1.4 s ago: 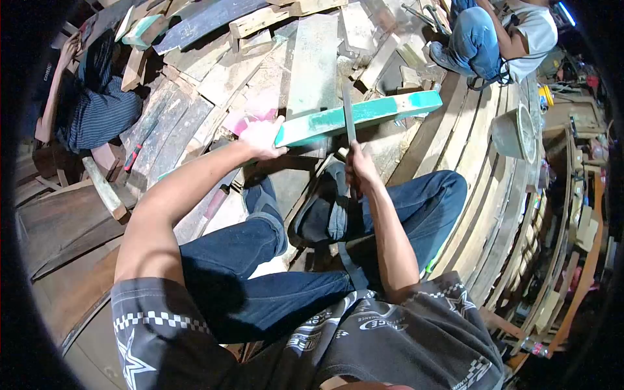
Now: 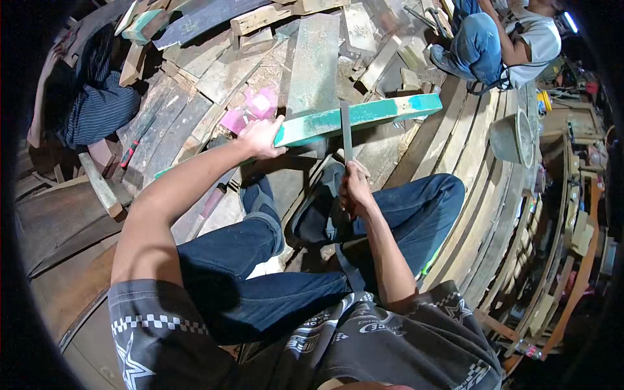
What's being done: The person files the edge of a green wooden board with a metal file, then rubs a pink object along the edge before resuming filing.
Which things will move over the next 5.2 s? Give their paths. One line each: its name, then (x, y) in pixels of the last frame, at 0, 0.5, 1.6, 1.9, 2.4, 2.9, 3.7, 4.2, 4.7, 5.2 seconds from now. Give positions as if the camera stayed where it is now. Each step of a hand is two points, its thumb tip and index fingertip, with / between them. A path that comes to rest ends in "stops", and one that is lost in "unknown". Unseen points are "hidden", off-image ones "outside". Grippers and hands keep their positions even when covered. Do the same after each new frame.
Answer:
flat metal file: (347, 137) (346, 135) (340, 135) (339, 126) (339, 125) (344, 120) (353, 126) (354, 127) (363, 127) (366, 118)
right hand: (350, 162)/(341, 181) (350, 156)/(346, 173) (347, 159)/(341, 178) (341, 148)/(336, 167) (341, 148)/(336, 166) (346, 146)/(343, 163) (354, 169)/(366, 139) (352, 166)/(368, 140) (375, 147)/(378, 156) (383, 127)/(398, 135)

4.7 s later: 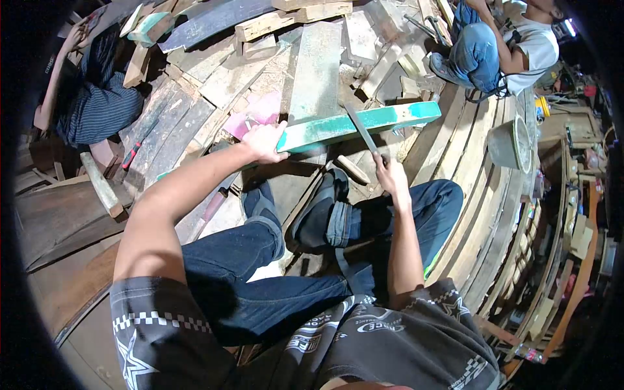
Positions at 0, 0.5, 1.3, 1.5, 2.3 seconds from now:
flat metal file: (364, 134) (367, 125) (351, 124) (364, 129) (345, 119)
right hand: (376, 153)/(378, 162) (384, 133)/(398, 142) (371, 133)/(387, 140) (383, 140)/(399, 153) (364, 129)/(384, 144)

